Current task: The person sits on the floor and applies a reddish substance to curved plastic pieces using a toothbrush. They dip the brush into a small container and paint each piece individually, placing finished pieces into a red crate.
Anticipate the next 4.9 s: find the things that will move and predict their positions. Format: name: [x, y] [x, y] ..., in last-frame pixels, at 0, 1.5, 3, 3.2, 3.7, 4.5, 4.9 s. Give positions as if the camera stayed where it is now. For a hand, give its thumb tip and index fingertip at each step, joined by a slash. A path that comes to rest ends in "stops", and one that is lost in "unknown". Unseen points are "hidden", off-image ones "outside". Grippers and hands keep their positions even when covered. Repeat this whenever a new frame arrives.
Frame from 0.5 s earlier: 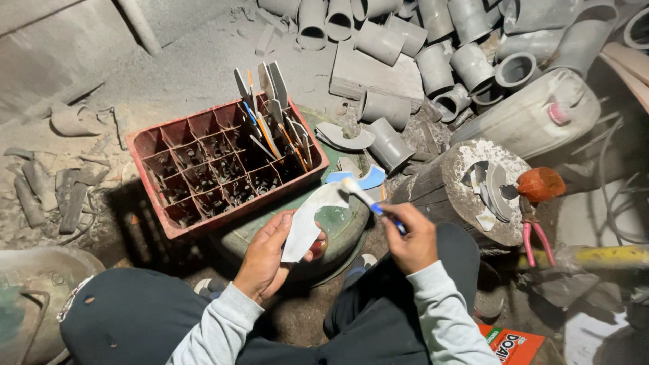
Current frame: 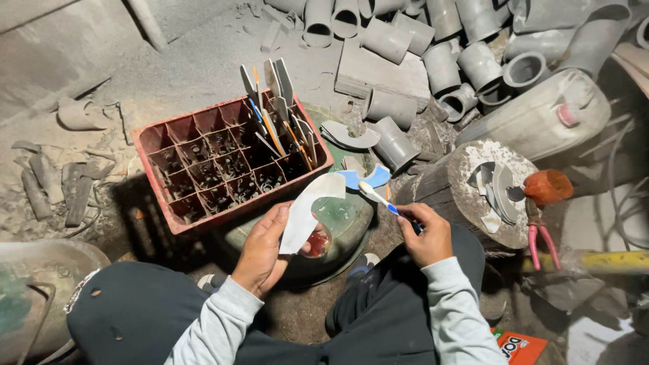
white curved plastic piece: [303, 208] [291, 179] [310, 182] [312, 185] [308, 181] stops
blue and white toothbrush: [389, 206] [330, 237] [331, 207] [353, 186] [354, 189] [356, 186] [371, 180]
left hand: [283, 208]/[306, 205] [277, 185]/[291, 177] [285, 193]/[305, 186] [291, 196]/[310, 187] [286, 193]/[306, 184] [288, 194]/[308, 182] [295, 203]/[305, 179]
right hand: [393, 216]/[391, 206] [343, 250]/[343, 239] [358, 219]/[349, 202] [361, 214]/[355, 195] [366, 211]/[364, 196] [366, 200]/[361, 185] [364, 202]/[362, 194]

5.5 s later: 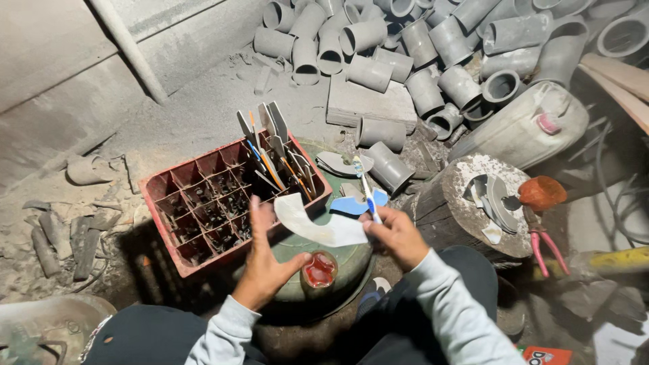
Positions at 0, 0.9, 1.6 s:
white curved plastic piece: [316, 230] [309, 226] [303, 226]
blue and white toothbrush: [370, 200] [336, 264] [355, 275]
left hand: [313, 257]/[263, 194] [288, 253]/[290, 231] [285, 252]/[286, 229]
right hand: [366, 225]/[362, 226] [354, 275]/[344, 260] [369, 280]/[367, 267]

